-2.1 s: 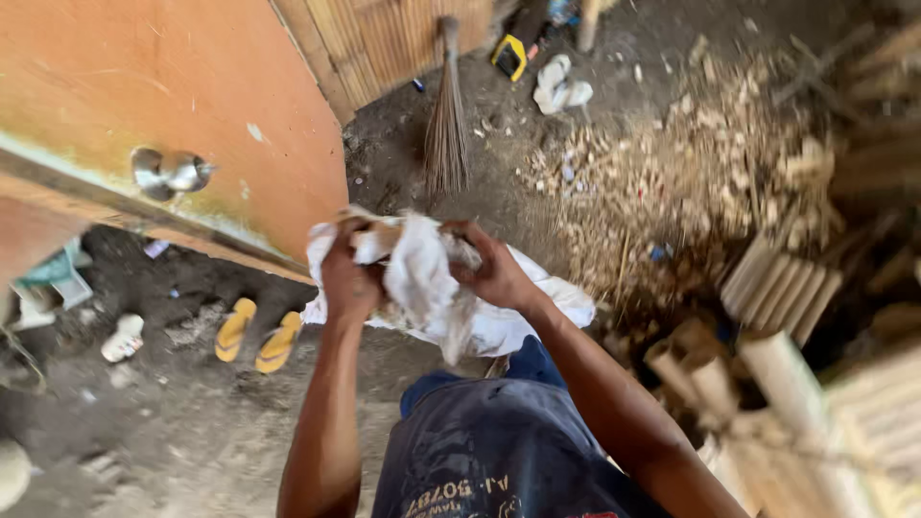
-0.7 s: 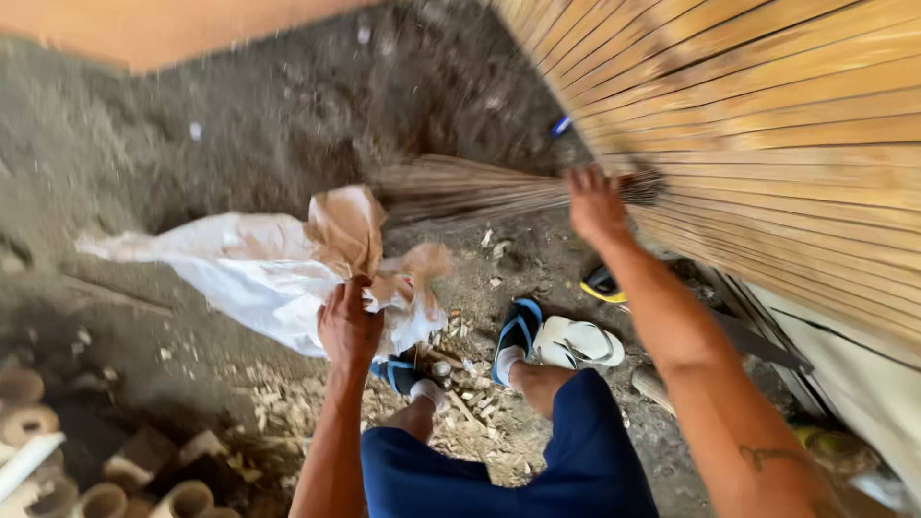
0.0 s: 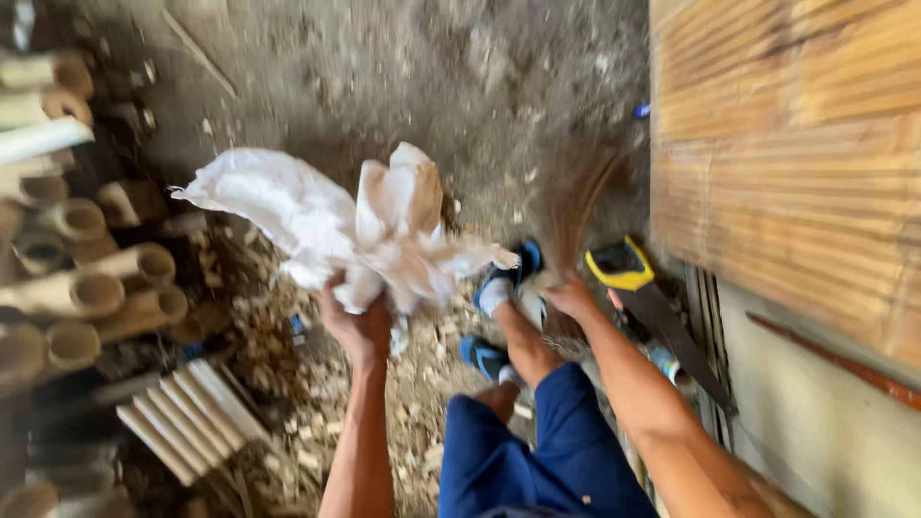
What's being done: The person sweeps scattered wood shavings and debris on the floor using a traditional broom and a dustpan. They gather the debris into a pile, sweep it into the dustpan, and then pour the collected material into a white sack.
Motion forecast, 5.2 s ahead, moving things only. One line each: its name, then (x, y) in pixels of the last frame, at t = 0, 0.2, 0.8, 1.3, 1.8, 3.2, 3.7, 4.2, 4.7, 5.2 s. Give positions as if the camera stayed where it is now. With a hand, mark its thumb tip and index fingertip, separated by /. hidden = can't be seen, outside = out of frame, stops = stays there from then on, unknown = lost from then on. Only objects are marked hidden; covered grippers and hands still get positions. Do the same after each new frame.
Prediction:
white woven sack: (338, 230) (276, 297) (80, 474) (19, 250) outside (281, 238) (321, 289) (233, 340) outside outside
stick broom: (568, 237) (511, 283) (497, 247) (439, 113) (368, 104) (257, 108) (260, 110) (290, 203) outside hidden
left hand: (364, 273)/(334, 259) (293, 297)/(259, 287) (275, 444)/(244, 417) (339, 398)/(347, 379) (290, 210)/(285, 204) (346, 132)/(349, 142) (388, 203)/(384, 207) (300, 270)/(290, 279) outside outside
right hand: (538, 283)/(565, 258) (526, 338)/(533, 304) (503, 327)/(512, 288) (443, 150)/(437, 123) (365, 105)/(351, 83) (268, 135)/(259, 110) (291, 160)/(277, 145) (277, 171)/(283, 156) outside unknown

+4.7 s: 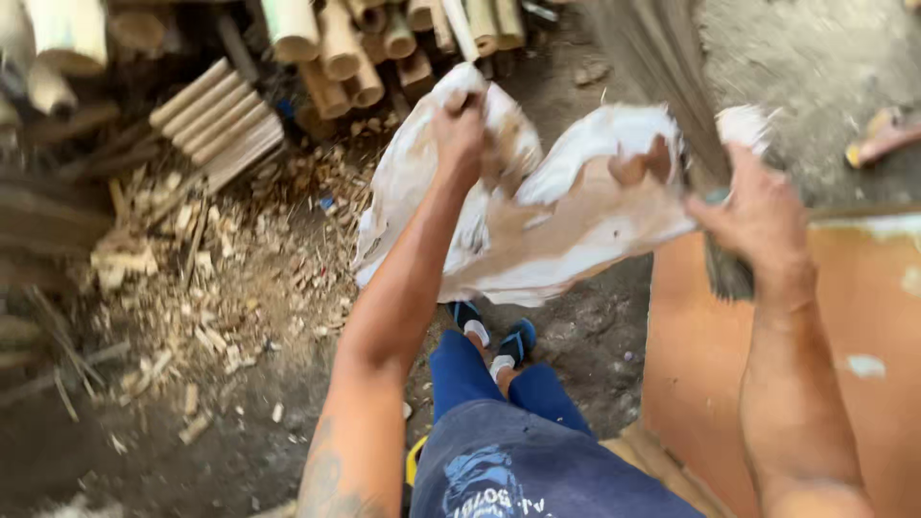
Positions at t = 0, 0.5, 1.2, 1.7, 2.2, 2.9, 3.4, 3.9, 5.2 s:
white woven sack: (532, 209) (705, 70) (541, 192) (535, 238) (528, 252) (563, 234) (536, 245) (592, 202) (592, 202)
stick broom: (688, 122) outside (637, 203) (597, 228) (574, 185) (614, 195) (569, 179) (450, 233) (404, 348)
left hand: (480, 87)/(481, 86) outside (446, 242)/(425, 237) (462, 284)/(456, 278) (461, 254)/(458, 252) (498, 268)/(479, 258) (466, 271)/(452, 268) (432, 306)/(428, 305) (374, 415)/(377, 410)
right hand: (683, 200)/(721, 145) outside (647, 291)/(668, 266) (599, 306)/(621, 288) (566, 205)/(586, 194) (600, 209)/(619, 199) (564, 212)/(582, 203) (457, 273)/(472, 261) (399, 373)/(406, 371)

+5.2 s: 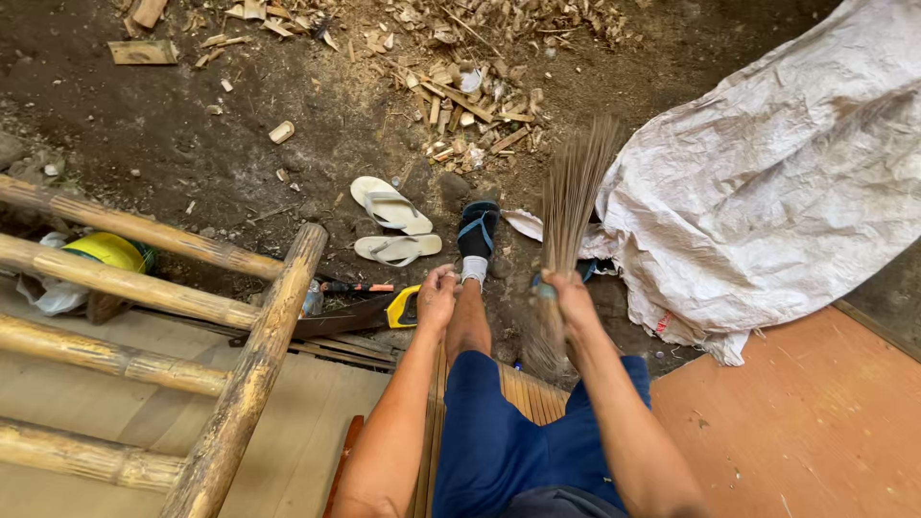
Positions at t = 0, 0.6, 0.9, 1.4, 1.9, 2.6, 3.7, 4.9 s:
stick broom: (566, 237) (507, 260) (481, 192) (517, 182) (584, 129) outside outside outside
left hand: (453, 274)/(455, 266) (430, 267)/(432, 258) (418, 283)/(419, 273) (423, 261)/(425, 253) (460, 231)/(458, 225) (575, 110)/(568, 113) outside outside
right hand: (539, 266)/(537, 262) (485, 253)/(478, 257) (491, 224)/(477, 235) (515, 246)/(522, 233) (579, 194)/(593, 161) outside outside outside

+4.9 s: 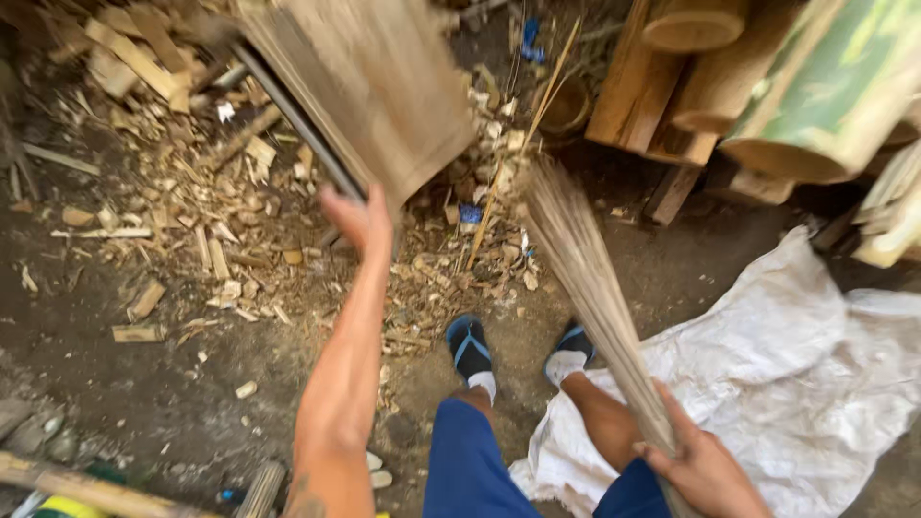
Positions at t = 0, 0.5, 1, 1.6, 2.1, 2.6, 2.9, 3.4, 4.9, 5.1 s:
stick broom: (604, 317) (536, 155) (532, 316) (572, 426) (643, 279) (573, 100) (481, 144) (501, 202) outside outside
small slatted bamboo stool: (363, 86) (305, 320) (264, 395) outside outside outside stops
left hand: (376, 186)/(331, 180) (305, 387)/(248, 375) (251, 512)/(205, 488) outside/(369, 143) outside (583, 123)/(555, 71) (447, 368)/(440, 355) (411, 391)/(410, 378) (569, 301)/(549, 290) (609, 318)/(594, 311)
right hand: (635, 445)/(652, 373) (518, 208)/(552, 166) (544, 369)/(570, 307) (554, 464)/(591, 382) (666, 380)/(672, 283) (596, 193)/(614, 131) (488, 203)/(500, 175) (514, 285)/(530, 252) outside outside

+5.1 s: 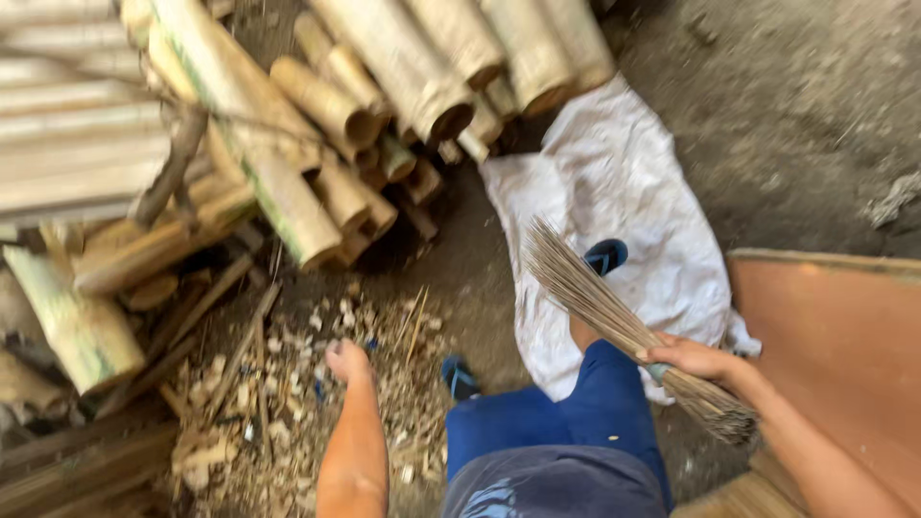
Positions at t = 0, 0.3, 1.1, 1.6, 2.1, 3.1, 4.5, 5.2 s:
stick broom: (626, 328) (714, 216) outside outside outside outside outside outside
left hand: (349, 335)/(350, 336) (549, 229)/(538, 224) outside outside outside outside outside outside
right hand: (640, 351)/(629, 342) (729, 226)/(714, 248) outside outside outside outside outside outside

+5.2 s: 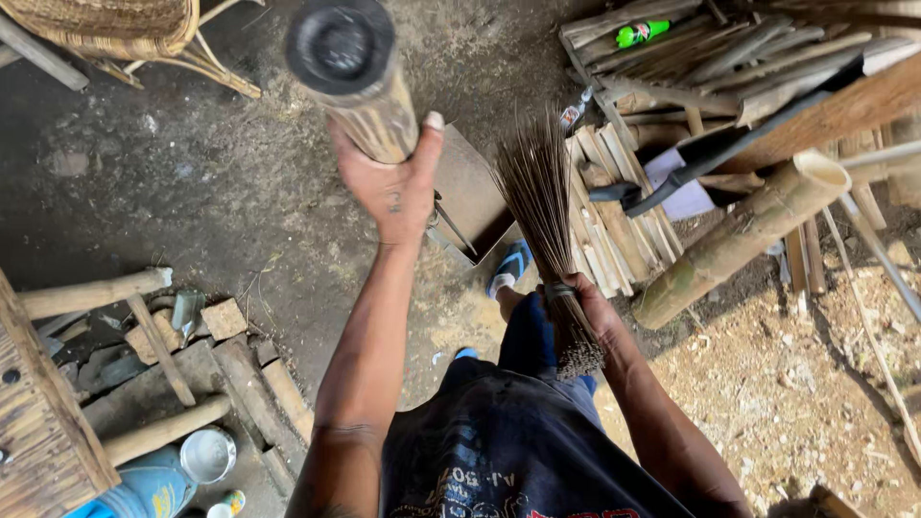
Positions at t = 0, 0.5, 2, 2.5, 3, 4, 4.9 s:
stick broom: (550, 237) (569, 55) outside outside outside outside outside
metal dustpan with bamboo handle: (460, 194) outside outside outside outside outside outside
left hand: (434, 119)/(369, 92) outside outside outside unknown
right hand: (564, 276)/(541, 281) (589, 83)/(571, 102) outside outside outside outside outside

